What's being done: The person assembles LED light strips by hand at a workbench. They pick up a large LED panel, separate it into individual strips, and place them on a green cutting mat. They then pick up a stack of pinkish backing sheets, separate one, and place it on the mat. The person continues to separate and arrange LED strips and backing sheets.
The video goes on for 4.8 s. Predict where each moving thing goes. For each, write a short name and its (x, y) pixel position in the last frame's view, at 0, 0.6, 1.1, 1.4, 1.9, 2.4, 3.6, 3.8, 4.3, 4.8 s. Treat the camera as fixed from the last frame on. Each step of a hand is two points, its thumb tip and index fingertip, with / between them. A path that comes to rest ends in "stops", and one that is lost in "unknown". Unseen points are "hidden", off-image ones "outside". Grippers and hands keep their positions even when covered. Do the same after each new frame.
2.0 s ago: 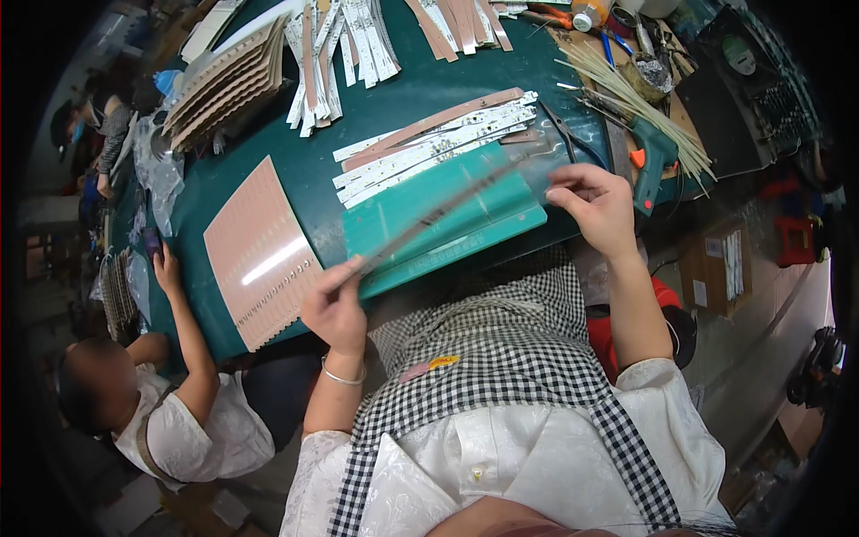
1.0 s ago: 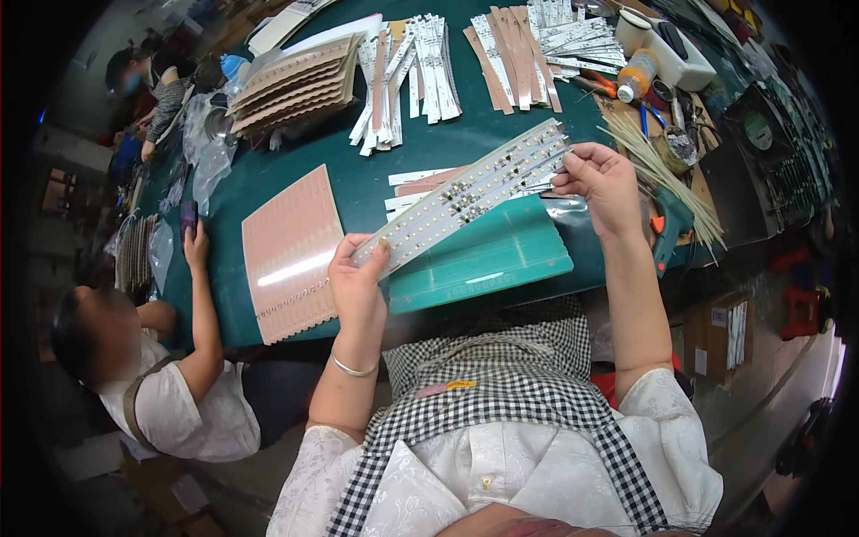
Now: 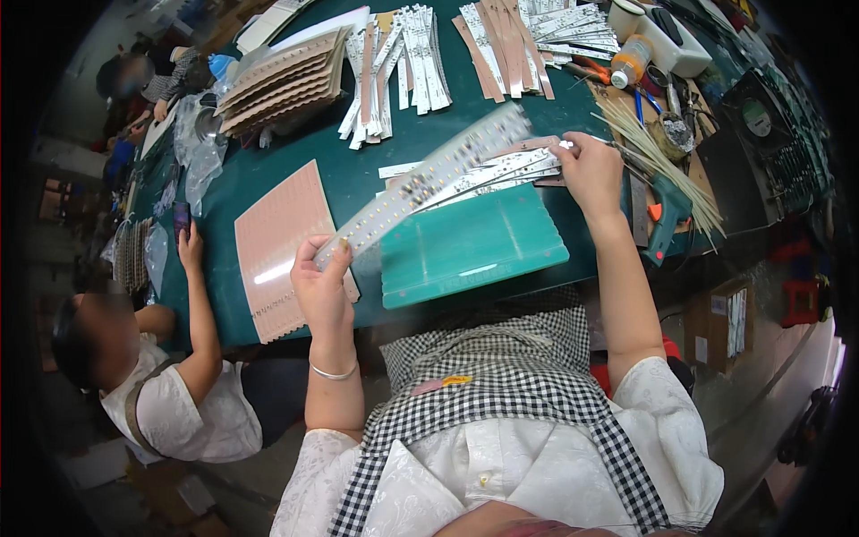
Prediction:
narrow LED board section: (421, 185) (476, 256) (479, 262) (484, 262) (483, 267) (376, 155) (443, 237) (450, 265) (447, 269) (456, 266)
left hand: (344, 244)/(337, 242) (394, 285)/(393, 268) (395, 285)/(396, 275) (393, 288)/(394, 281) (394, 287)/(401, 285) (317, 274)/(317, 261) (360, 275)/(336, 250) (376, 280)/(374, 264) (397, 284)/(400, 273) (394, 283)/(396, 277)
right hand: (558, 144)/(566, 138) (566, 234)/(559, 212) (570, 242)/(566, 222) (569, 244)/(565, 227) (573, 238)/(570, 231) (583, 214)/(584, 203) (550, 221)/(525, 211) (531, 237)/(504, 236) (520, 243)/(494, 242) (528, 247)/(517, 236)

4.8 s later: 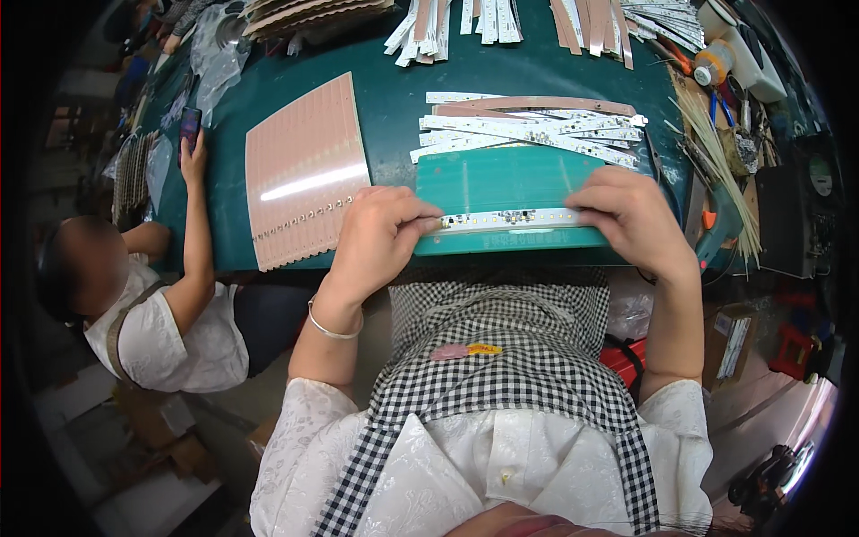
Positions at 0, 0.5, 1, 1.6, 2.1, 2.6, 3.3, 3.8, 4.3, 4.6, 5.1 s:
narrow LED board section: (505, 219) (536, 220) (555, 224) (536, 231) (521, 240) (491, 242) (460, 186) (575, 133) (531, 102) (549, 94) (536, 82)
thin pale edge offcut: hidden hidden hidden hidden hidden hidden hidden (414, 166) (344, 199) (420, 177) (727, 181)
left hand: (427, 224)/(432, 216) (426, 223)/(432, 216) (428, 231)/(433, 225) (440, 251)/(440, 235) (437, 258)/(432, 241) (425, 259)/(421, 242) (467, 188)/(470, 181) (358, 129)/(370, 129) (334, 191)/(342, 192) (443, 183)/(445, 167) (498, 93)/(495, 70)
right hand: (588, 217)/(581, 202) (621, 218)/(614, 205) (619, 239)/(623, 221) (606, 246)/(617, 230) (609, 247)/(619, 229) (563, 243)/(562, 226) (547, 224)/(547, 220) (564, 176)/(557, 177) (494, 131)/(473, 137) (491, 247)/(468, 240) (742, 200)/(741, 189)

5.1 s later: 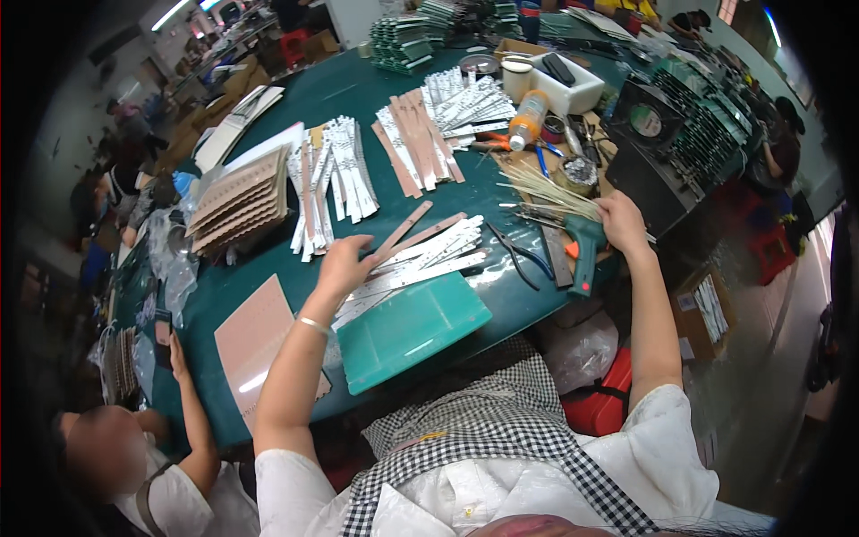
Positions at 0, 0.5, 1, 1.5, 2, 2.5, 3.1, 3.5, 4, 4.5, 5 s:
narrow LED board section: (396, 236) (420, 232) hidden hidden hidden hidden hidden hidden hidden hidden hidden
large LED panel with pink back: (259, 346) (259, 346) (259, 346) (273, 362) (239, 360) (268, 243) (371, 269) (377, 265) (372, 268) (456, 402) (459, 410)
left hand: (374, 257)/(368, 241) (396, 247)/(395, 232) (252, 400)/(232, 393) (258, 412)/(242, 413) (206, 404)/(217, 392) (224, 329)/(207, 325) (357, 370)/(335, 339) (357, 364)/(344, 339) (355, 369)/(344, 350) (366, 395)/(366, 380) (357, 389)/(355, 374)
right hand: (600, 208)/(595, 201) (716, 290)/(711, 292) (744, 351)/(764, 381) (356, 421)/(324, 401) (316, 404)/(275, 374) (338, 247)/(327, 237) (482, 247)/(468, 230) (480, 246)/(467, 231) (484, 287)/(470, 252) (491, 322)/(490, 306) (494, 305)/(492, 271)

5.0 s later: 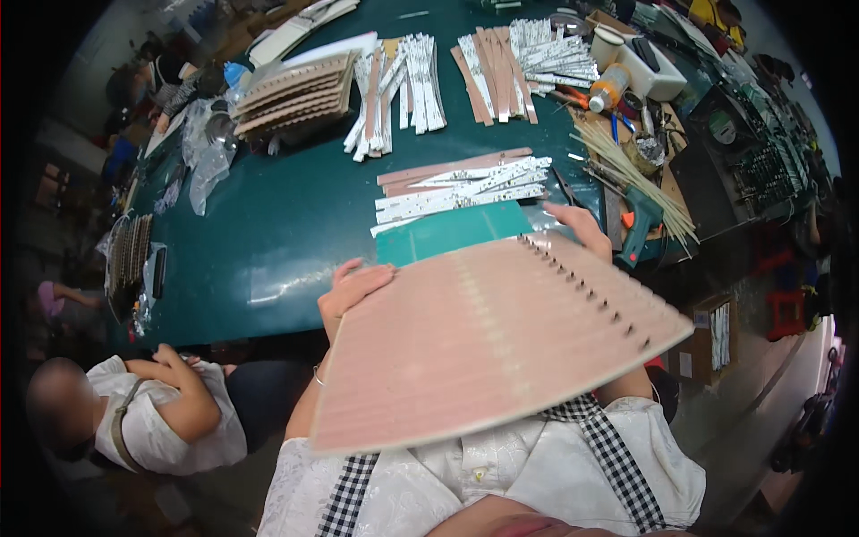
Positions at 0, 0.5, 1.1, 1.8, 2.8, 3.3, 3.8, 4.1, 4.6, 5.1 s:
large LED panel with pink back: (490, 342) (455, 126) (436, 137) (416, 157) (434, 182) (437, 184) (446, 217) (470, 287) (501, 342) (355, 136)
thin pale edge offcut: hidden (541, 233) (597, 226) hidden hidden hidden hidden hidden hidden hidden
left hand: (391, 294)/(393, 278) (442, 262)/(433, 234) (407, 243)/(406, 226) (380, 263)/(368, 238) (392, 271)/(386, 251) (391, 279)/(380, 256) (391, 286)/(379, 270) (397, 287)/(393, 279) (401, 309)/(404, 295) (352, 229)/(336, 210)
right hand: (555, 243)/(560, 210) (515, 245)/(506, 237) (616, 204)/(606, 212) (582, 202)/(574, 172) (549, 230)/(545, 197) (550, 239)/(552, 219) (550, 242)/(558, 229) (546, 238)/(552, 229) (551, 236)/(550, 221) (545, 178)/(544, 170)

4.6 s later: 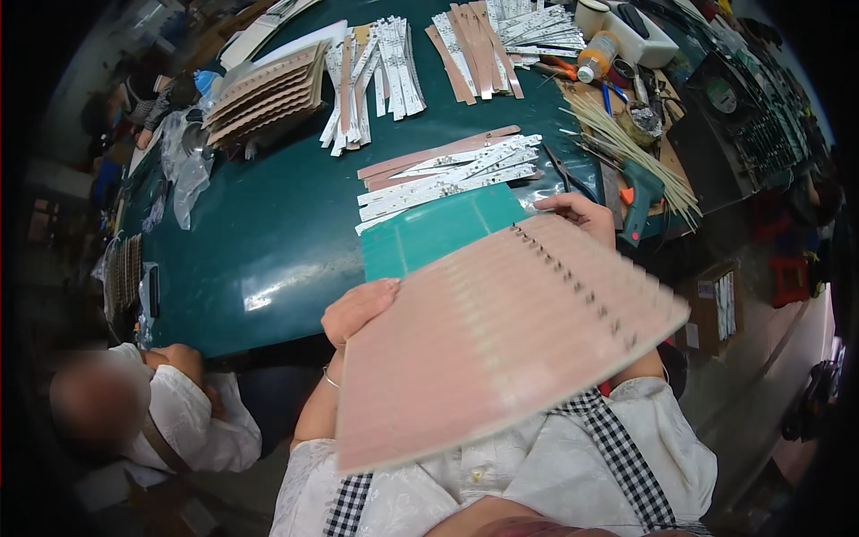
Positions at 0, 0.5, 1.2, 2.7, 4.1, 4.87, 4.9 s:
large LED panel with pink back: (499, 336) (326, 135) (406, 178) (476, 340) (285, 243) stops
single LED strip: hidden hidden hidden hidden (437, 260) (458, 254) (458, 254)
left hand: (390, 314)/(392, 299) (331, 234)/(311, 217) (359, 265)/(342, 232) (371, 317)/(368, 301) (281, 310)/(246, 306) (388, 284)/(386, 277) (388, 284)/(386, 278)
right hand: (544, 219)/(541, 203) (532, 156)/(530, 148) (529, 215)/(529, 190) (534, 224)/(537, 211) (530, 224)/(526, 211) (532, 226)/(531, 216) (532, 226)/(531, 217)

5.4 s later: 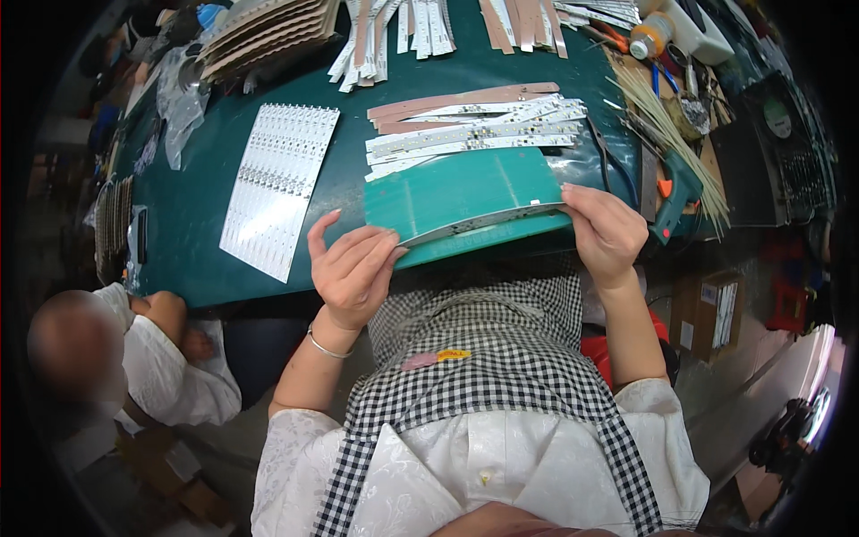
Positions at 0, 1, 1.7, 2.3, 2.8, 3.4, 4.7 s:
large LED panel with pink back: (278, 188) (278, 188) (278, 188) (278, 188) (278, 188) (279, 187) (445, 155)
single LED strip: (481, 220) (458, 233) (458, 239) (442, 239) (445, 106) hidden hidden
left hand: (397, 246)/(398, 238) (417, 256)/(426, 232) (411, 261)/(431, 238) (362, 259)/(372, 238) (271, 256)/(250, 239) (287, 253)/(246, 245) (376, 223)/(362, 188)
right hand: (570, 203)/(571, 192) (512, 215)/(506, 214) (510, 220)/(504, 217) (507, 223)/(502, 219) (508, 108)/(514, 101) (475, 69)/(467, 60) (578, 185)/(578, 157)

